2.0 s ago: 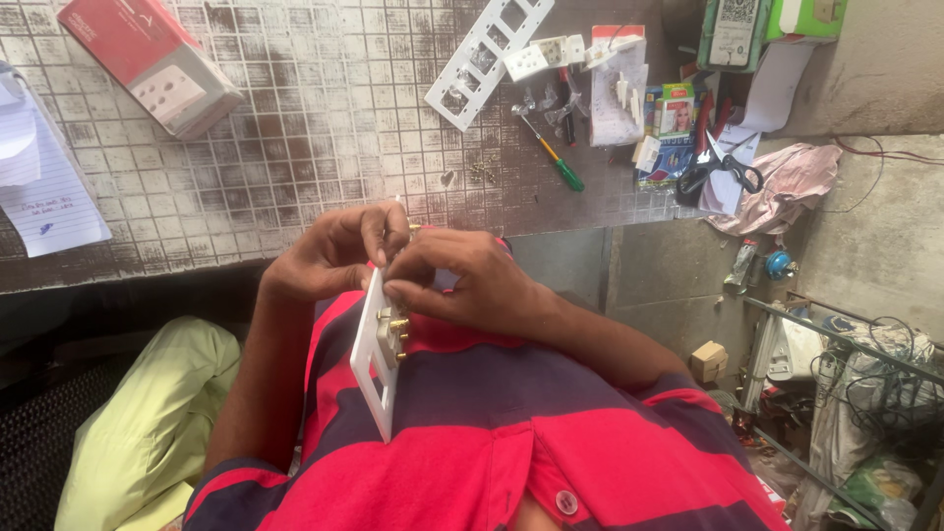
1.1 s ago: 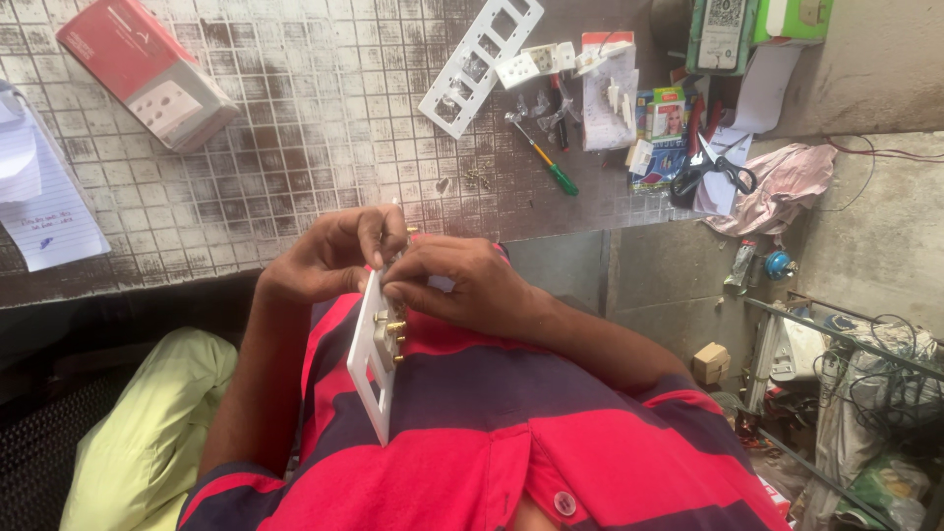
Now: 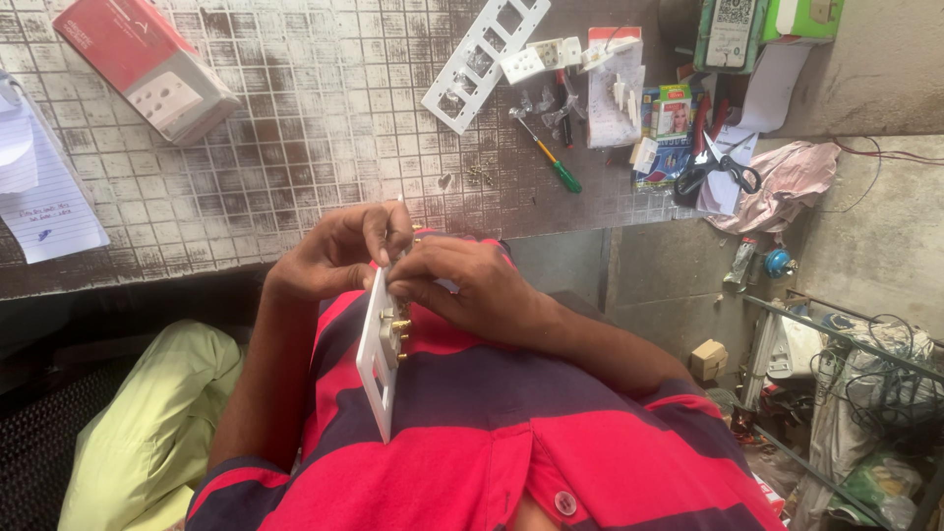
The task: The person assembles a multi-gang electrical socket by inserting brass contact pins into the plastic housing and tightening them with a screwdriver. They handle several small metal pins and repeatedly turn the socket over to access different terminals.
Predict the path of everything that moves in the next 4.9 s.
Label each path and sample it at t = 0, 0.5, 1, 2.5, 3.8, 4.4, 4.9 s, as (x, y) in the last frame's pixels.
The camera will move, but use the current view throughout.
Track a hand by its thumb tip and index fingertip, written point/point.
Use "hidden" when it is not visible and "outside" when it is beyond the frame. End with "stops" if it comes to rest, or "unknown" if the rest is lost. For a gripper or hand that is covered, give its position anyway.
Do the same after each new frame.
white multi-gang socket board: (382, 324) (383, 326) (383, 326) (386, 326) (398, 317) (395, 319) (352, 166)
left hand: (368, 287)/(379, 269) (369, 286)/(380, 269) (368, 289)/(381, 270) (374, 286)/(382, 270) (382, 288)/(394, 268) (379, 283)/(392, 264) (359, 171)/(352, 160)
right hand: (396, 294)/(396, 282) (399, 288)/(400, 281) (399, 297)/(395, 285) (396, 302)/(401, 290) (434, 274)/(412, 264) (434, 286)/(410, 278) (538, 160)/(548, 139)

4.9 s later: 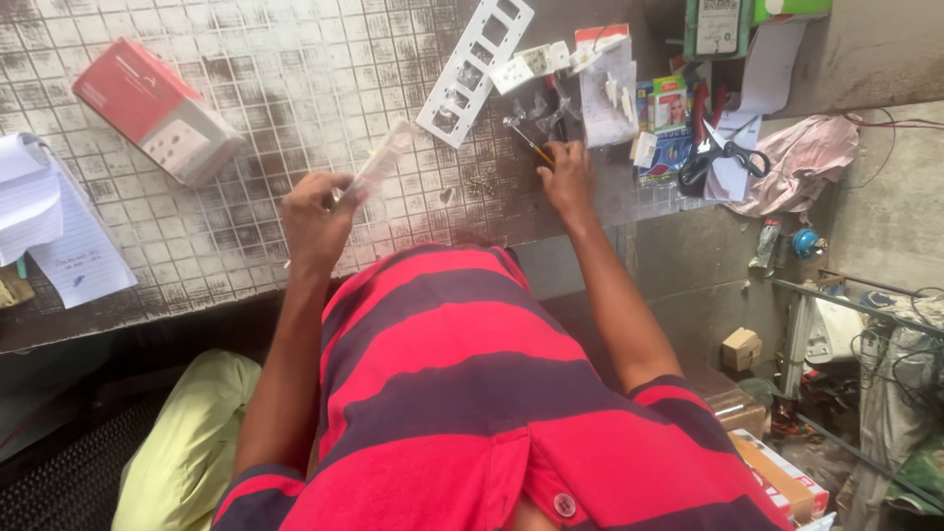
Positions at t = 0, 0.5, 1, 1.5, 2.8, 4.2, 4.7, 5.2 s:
white multi-gang socket board: (354, 189) (370, 184) (379, 182) (379, 183) (385, 181) stops
green and yellow screwdriver: (543, 156) (502, 174) (425, 199) (426, 199) (432, 198) stops
left hand: (361, 194)/(353, 183) (368, 181)/(353, 167) (379, 190)/(375, 182) (379, 190)/(374, 180) (386, 189)/(380, 183) stops
right hand: (538, 165)/(546, 142) (512, 184)/(504, 178) (445, 215)/(445, 198) (443, 212)/(443, 200) (444, 206)/(451, 201) stops

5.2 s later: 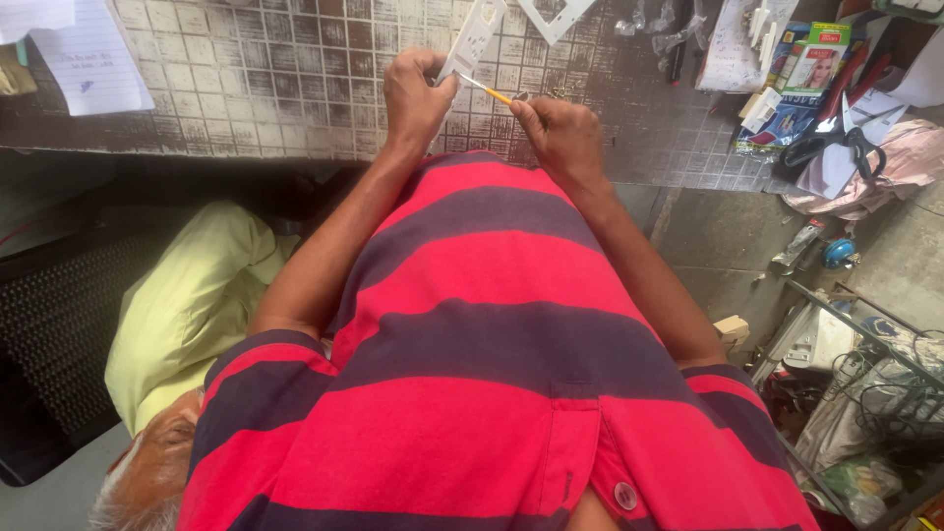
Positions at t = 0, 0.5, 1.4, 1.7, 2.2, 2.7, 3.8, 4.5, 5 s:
green and yellow screwdriver: (507, 100) (498, 107) (503, 99) (502, 101) (500, 100) (521, 83) (502, 102) stops
left hand: (453, 74)/(452, 68) (446, 78)/(441, 61) (450, 72)/(447, 62) (447, 74)/(443, 56) (448, 72)/(445, 56) (444, 75)/(442, 50) (447, 66)/(443, 48) (455, 69)/(451, 64) (458, 78)/(447, 72)
right hand: (512, 108)/(524, 111) (503, 121)/(516, 113) (512, 113)/(520, 113) (506, 119)/(519, 110) (507, 107)/(514, 123) (524, 103)/(534, 92) (509, 120)/(512, 105) (513, 127)/(512, 112) (515, 128)/(527, 102)

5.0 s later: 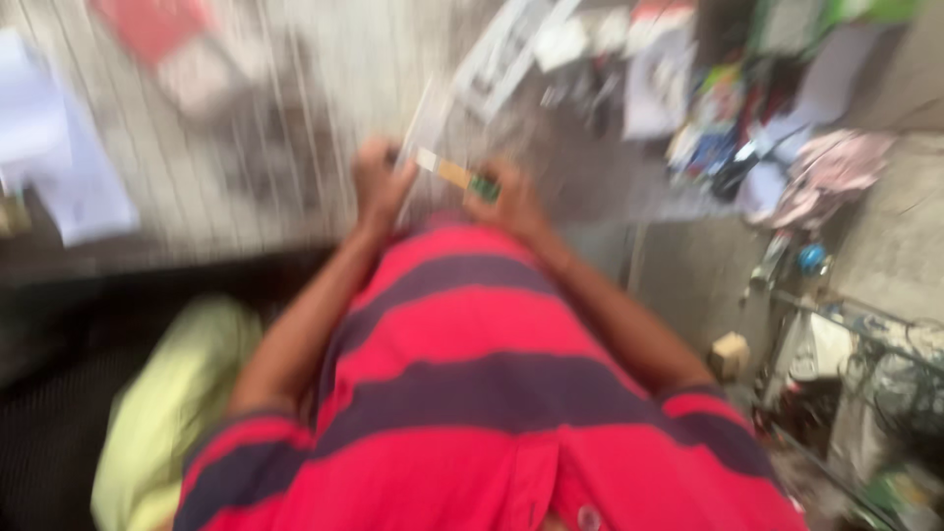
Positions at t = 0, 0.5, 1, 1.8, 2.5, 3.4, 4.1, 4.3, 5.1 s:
white multi-gang socket board: (415, 150) (414, 149) (415, 148) (416, 145) (399, 144) (399, 131) (412, 144) (445, 144) (470, 125)
green and yellow screwdriver: (460, 177) (462, 176) (459, 181) (462, 178) (479, 181) (501, 157) (553, 180) stops
white switch module: (662, 81) (662, 81) (662, 81) (662, 81) (662, 81) (662, 81) (662, 81) (662, 81) (643, 79)
left hand: (414, 157)/(403, 154) (412, 154)/(405, 150) (413, 152)/(405, 149) (415, 151)/(404, 149) (391, 126)/(378, 120) (414, 167)/(423, 151) (428, 203)/(443, 155) (453, 192)/(470, 160) (415, 136)/(496, 125)
right hand: (470, 193)/(477, 170) (467, 174)/(471, 192) (463, 182)/(471, 176) (466, 183)/(472, 173) (475, 186)/(489, 175) (438, 185)/(434, 170) (666, 104)/(683, 85) (664, 87)/(688, 71) (631, 79)/(648, 66)

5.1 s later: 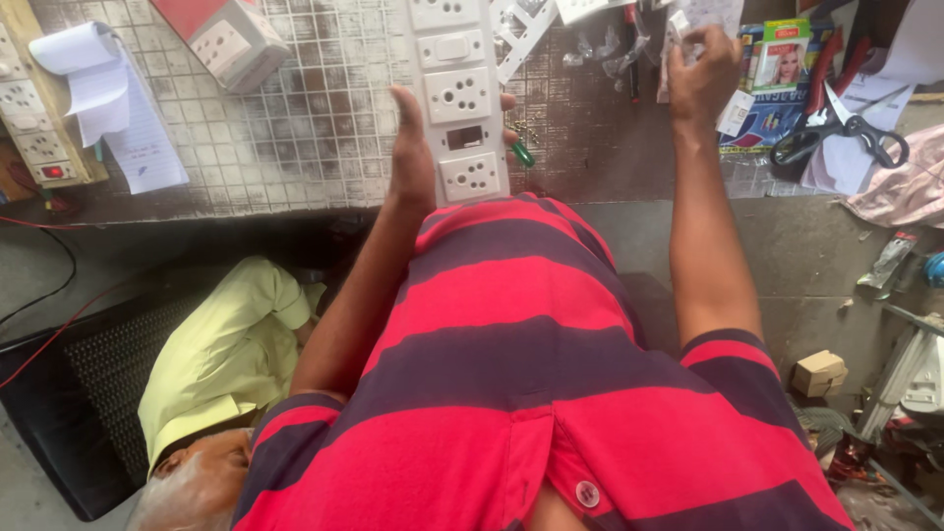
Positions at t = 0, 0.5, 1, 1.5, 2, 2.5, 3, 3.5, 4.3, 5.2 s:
white multi-gang socket board: (456, 81) (481, 68) (478, 67) (482, 46) (454, 65) (460, 77) (433, 91) (433, 96) (422, 72) (425, 89)
white switch module: (683, 32) (546, 91) (506, 136) (509, 135) (473, 133) (474, 139) (443, 138) (437, 137) (427, 108) (424, 132)
left hand: (393, 92)/(487, 82) (414, 83)/(507, 89) (406, 87)/(491, 77) (433, 67)/(511, 61) (454, 99)/(498, 69) (474, 129)/(488, 102) (451, 134)/(437, 109) (446, 132)/(422, 97) (454, 98)/(446, 87) (509, 116)/(511, 109)
right hand: (674, 36)/(693, 19) (534, 116)/(554, 77) (502, 148)/(520, 131) (534, 121)/(505, 103) (558, 86)/(544, 58) (484, 162)/(497, 118) (586, 111)/(583, 103) (547, 123)/(545, 113) (540, 122)/(549, 118) (517, 126)/(517, 122)

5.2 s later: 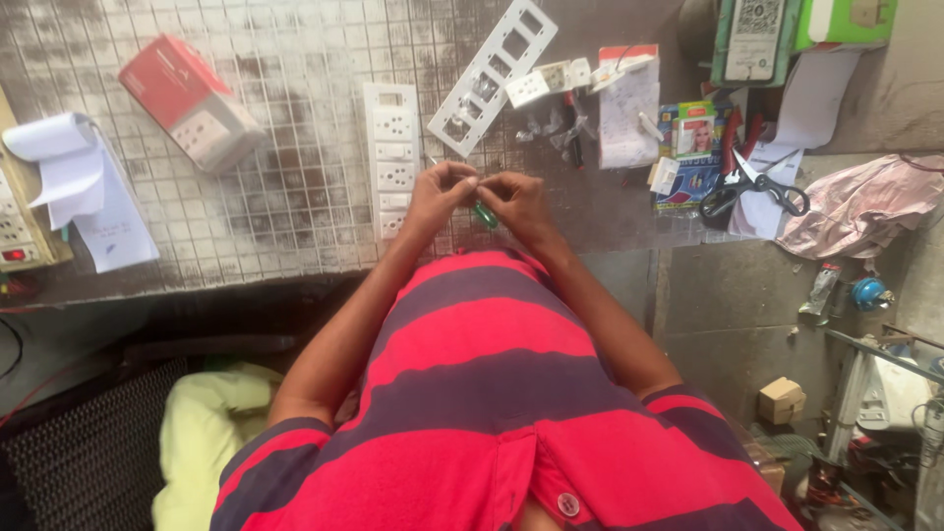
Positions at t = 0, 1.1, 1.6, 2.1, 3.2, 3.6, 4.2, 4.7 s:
left hand: (471, 182)/(472, 176) (467, 186)/(467, 164) (453, 192)/(464, 177) (467, 183)/(471, 177) (439, 131)/(469, 142) (428, 134)/(467, 131) (483, 182)/(485, 177) (481, 166)/(493, 165)
right hand: (478, 191)/(478, 187) (475, 182)/(482, 181) (541, 177)/(537, 167) (495, 152)/(503, 151) (461, 214)/(466, 214) (472, 190)/(475, 191) (490, 192)/(496, 191) (506, 185)/(512, 182)

